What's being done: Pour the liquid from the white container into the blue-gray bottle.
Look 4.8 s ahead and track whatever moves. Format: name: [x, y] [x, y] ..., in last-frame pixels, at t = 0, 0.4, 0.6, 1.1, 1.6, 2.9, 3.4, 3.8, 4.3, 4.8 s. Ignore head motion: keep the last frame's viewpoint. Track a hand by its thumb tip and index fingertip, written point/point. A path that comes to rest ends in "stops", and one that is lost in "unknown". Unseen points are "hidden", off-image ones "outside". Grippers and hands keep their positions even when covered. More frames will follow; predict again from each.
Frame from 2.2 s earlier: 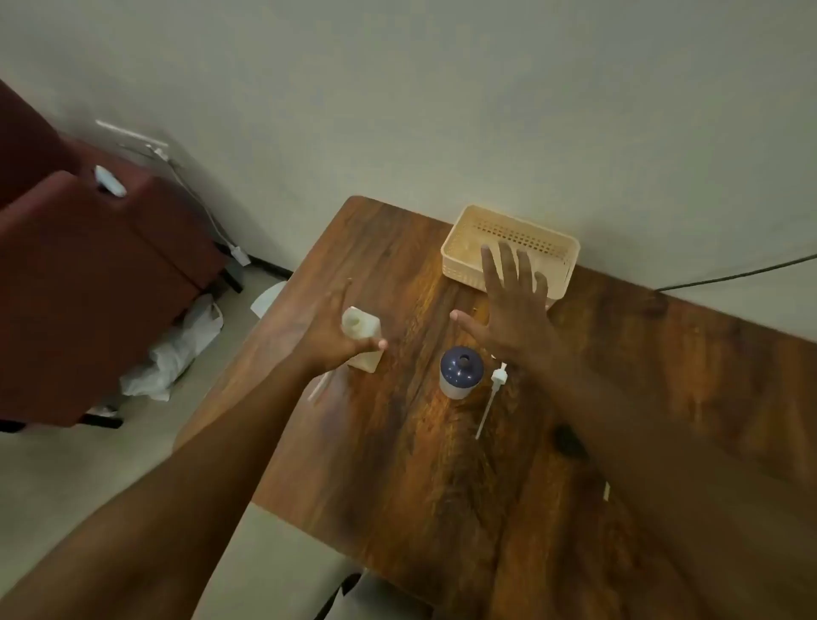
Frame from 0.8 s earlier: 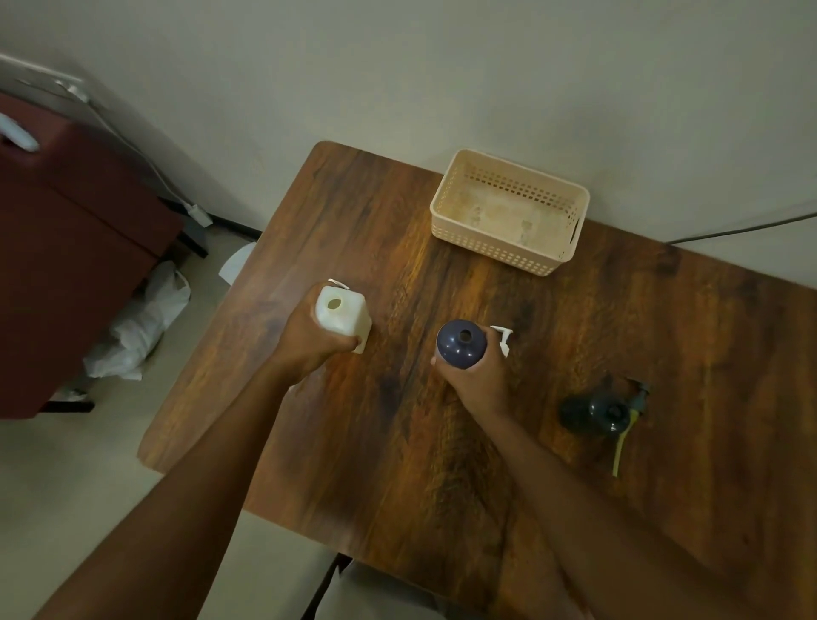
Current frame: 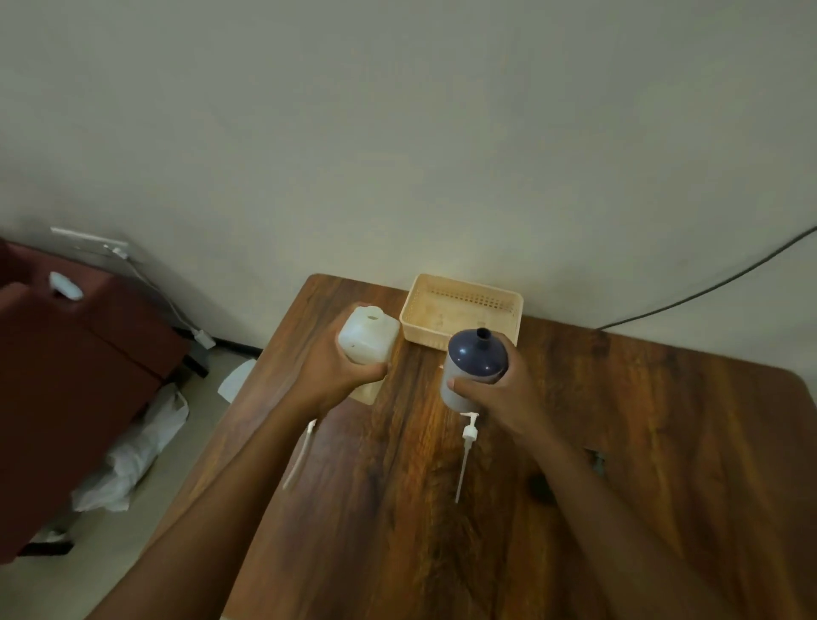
translucent white square container: [368, 350] [430, 271] [476, 237] [587, 196] [634, 176] [673, 145] [689, 137] [700, 131] [698, 127] [702, 123]
blue-gray bottle: [472, 371] [545, 304] [599, 293] [668, 288] [719, 281] [722, 278] [735, 275] [757, 273] [745, 269] [760, 269]
left hand: [386, 371]/[376, 322] [472, 293]/[450, 199] [513, 274]/[503, 166] [587, 265]/[633, 123] [615, 260]/[679, 99] [617, 233]/[725, 68] [629, 227]/[741, 59] [640, 222]/[749, 58] [630, 217]/[752, 54] [632, 213]/[759, 50]
right hand: [447, 383]/[473, 335] [509, 313]/[538, 257] [554, 301]/[586, 239] [614, 295]/[659, 216] [668, 287]/[708, 203] [663, 279]/[726, 199] [674, 276]/[738, 197] [699, 277]/[747, 197] [680, 271]/[748, 193] [690, 271]/[759, 194]

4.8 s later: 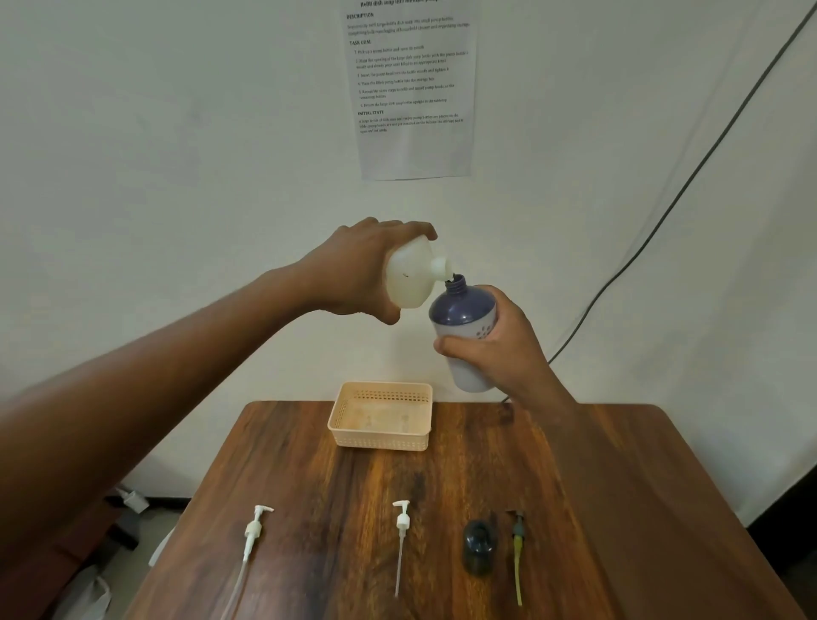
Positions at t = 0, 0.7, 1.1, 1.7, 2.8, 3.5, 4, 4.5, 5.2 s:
translucent white square container: [410, 271] [411, 267] [411, 265] [411, 264] [416, 257] stops
left hand: [396, 317]/[427, 237] [396, 312]/[430, 232] [397, 309]/[431, 231] [396, 308]/[432, 231] [399, 300]/[437, 225] [397, 298]/[437, 221] stops
right hand: [434, 342]/[457, 297] [437, 340]/[459, 293] [437, 337]/[461, 291] [436, 336]/[460, 290] [438, 331]/[465, 284] stops

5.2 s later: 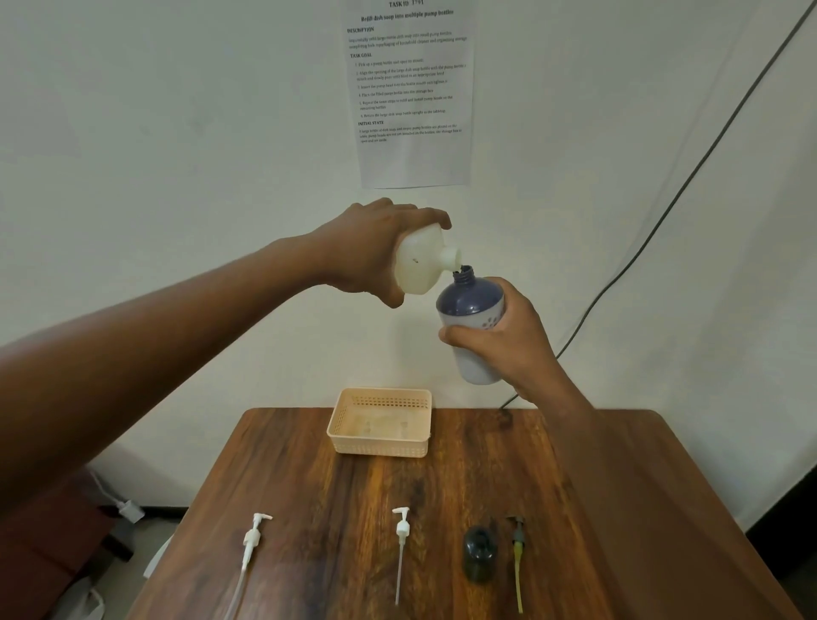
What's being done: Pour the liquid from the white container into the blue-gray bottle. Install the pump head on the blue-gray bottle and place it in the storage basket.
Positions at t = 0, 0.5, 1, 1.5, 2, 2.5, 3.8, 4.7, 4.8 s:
translucent white square container: [417, 260] [416, 258] [417, 257] [415, 258] [415, 258] [410, 258] [341, 304] [283, 446] [280, 456]
blue-gray bottle: [472, 327] [471, 326] [470, 326] [470, 327] [468, 328] [465, 327] [426, 311] [350, 400] [342, 410]
left hand: [399, 300]/[440, 228] [396, 298]/[440, 225] [396, 298]/[441, 224] [395, 297]/[440, 225] [393, 298]/[440, 226] [390, 298]/[436, 224] [366, 312]/[349, 260] [305, 457]/[289, 410] [301, 470]/[283, 425]
right hand: [439, 332]/[466, 286] [438, 331]/[465, 285] [438, 331]/[464, 285] [437, 333]/[463, 287] [435, 332]/[463, 287] [433, 332]/[458, 286] [392, 310]/[423, 269] [321, 414]/[350, 366] [312, 424]/[339, 378]

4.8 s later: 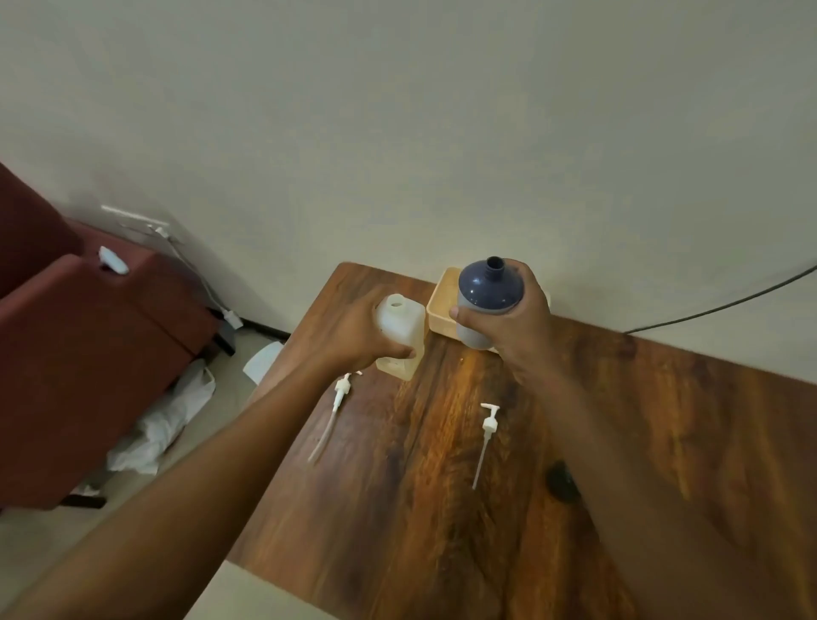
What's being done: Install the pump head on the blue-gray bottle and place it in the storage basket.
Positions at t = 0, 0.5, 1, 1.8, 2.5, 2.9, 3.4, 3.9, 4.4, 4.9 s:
translucent white square container: [401, 335] [381, 361] [381, 373] stops
blue-gray bottle: [486, 304] [444, 327] [442, 330] [542, 349] [617, 392] [605, 398] [603, 388] [637, 317] [669, 247] [675, 236]
white pump head with straight tube: [488, 435] [488, 435] [488, 435] [488, 435] [488, 435] [468, 472] [468, 457] [516, 318] [617, 146] outside
left hand: [422, 357]/[406, 300] [389, 379]/[374, 340] [391, 389]/[378, 354] [478, 375]/[471, 318] [510, 436]/[519, 395] [499, 423]/[505, 412] [499, 403]/[502, 401] [525, 314]/[530, 285] [632, 143]/[639, 89] outside
right hand: [449, 311]/[489, 263] [412, 337]/[449, 294] [412, 341]/[446, 302] [507, 352]/[554, 316] [579, 391]/[630, 359] [570, 399]/[614, 367] [568, 389]/[611, 356] [599, 311]/[652, 271] [621, 233]/[697, 181] [625, 222]/[699, 168]

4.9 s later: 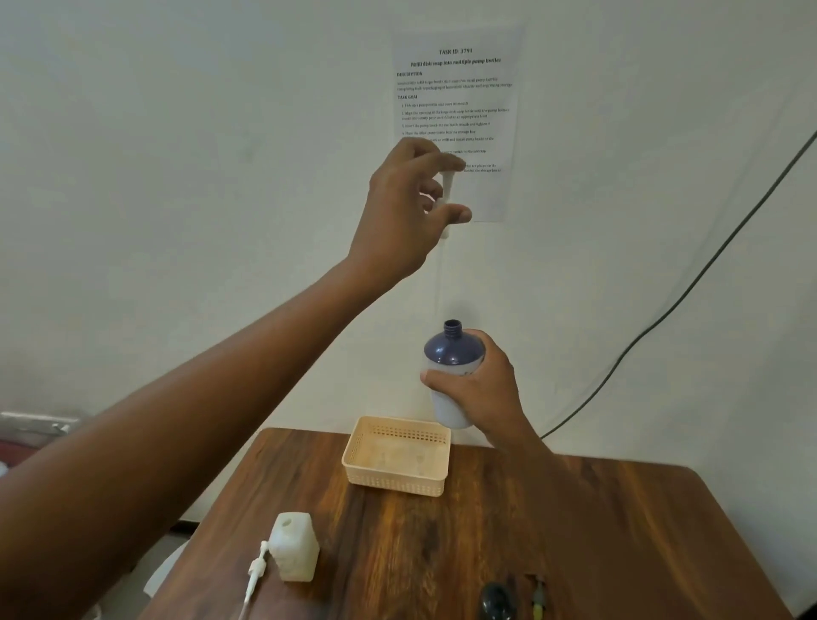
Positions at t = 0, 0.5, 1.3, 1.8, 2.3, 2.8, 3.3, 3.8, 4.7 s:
blue-gray bottle: [453, 376] [459, 366] [470, 352] [475, 350] [478, 349] [476, 347] [480, 351] [483, 349] [480, 358]
white pump head with straight tube: [444, 226] [468, 239] [474, 278] [482, 283] [485, 278] stops
left hand: [462, 213]/[455, 171] [486, 223]/[478, 180] [487, 293]/[480, 257] [472, 282]/[448, 271] [481, 296]/[484, 289] [488, 289]/[471, 282] [470, 291]/[494, 290] [493, 290]/[492, 286] [493, 296]/[488, 305]
right hand: [420, 372]/[454, 334] [424, 363]/[460, 326] [438, 335]/[473, 307] [442, 338]/[483, 306] [442, 337]/[479, 306] [441, 333]/[480, 301] [446, 337]/[480, 304] [448, 334]/[478, 305] [445, 345]/[474, 311]

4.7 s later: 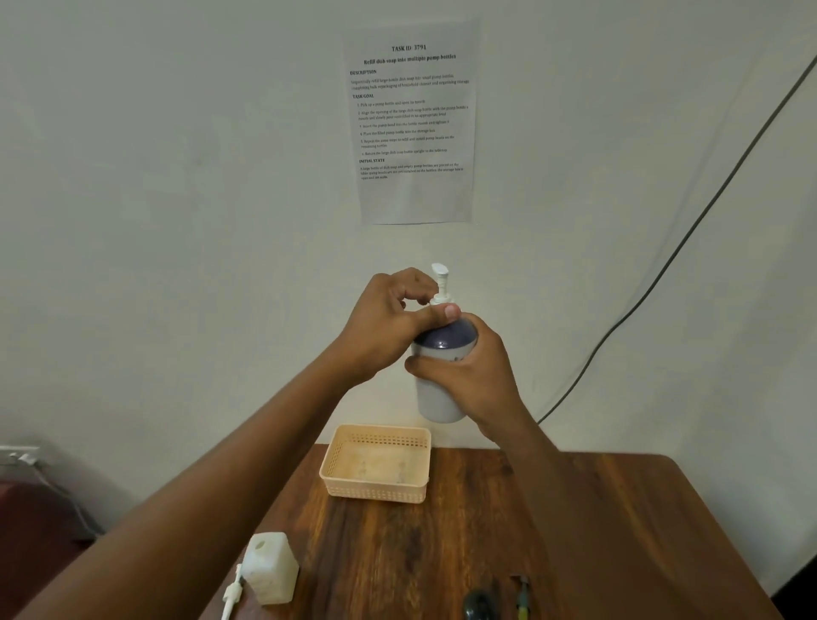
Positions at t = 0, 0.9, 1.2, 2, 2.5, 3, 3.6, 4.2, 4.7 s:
blue-gray bottle: [444, 367] [422, 381] [408, 367] [355, 402] [352, 419] [354, 434] [349, 441] stops
white pump head with straight tube: [442, 286] [421, 298] [407, 297] [354, 364] [353, 392] [356, 417] [348, 424] stops
left hand: [453, 302]/[449, 311] [420, 311]/[441, 320] [388, 291]/[403, 281] [326, 384]/[308, 359] [323, 419]/[306, 391] [326, 431]/[312, 409] [322, 440]/[308, 417] [312, 441]/[294, 415] [279, 511]/[236, 481]
right hand: [407, 356]/[437, 318] [430, 407]/[399, 360] [400, 394]/[399, 338] [334, 415]/[358, 376] [336, 430]/[359, 399] [336, 444]/[360, 419] [332, 449]/[357, 427] [321, 453]/[359, 418] [304, 516]/[346, 451]

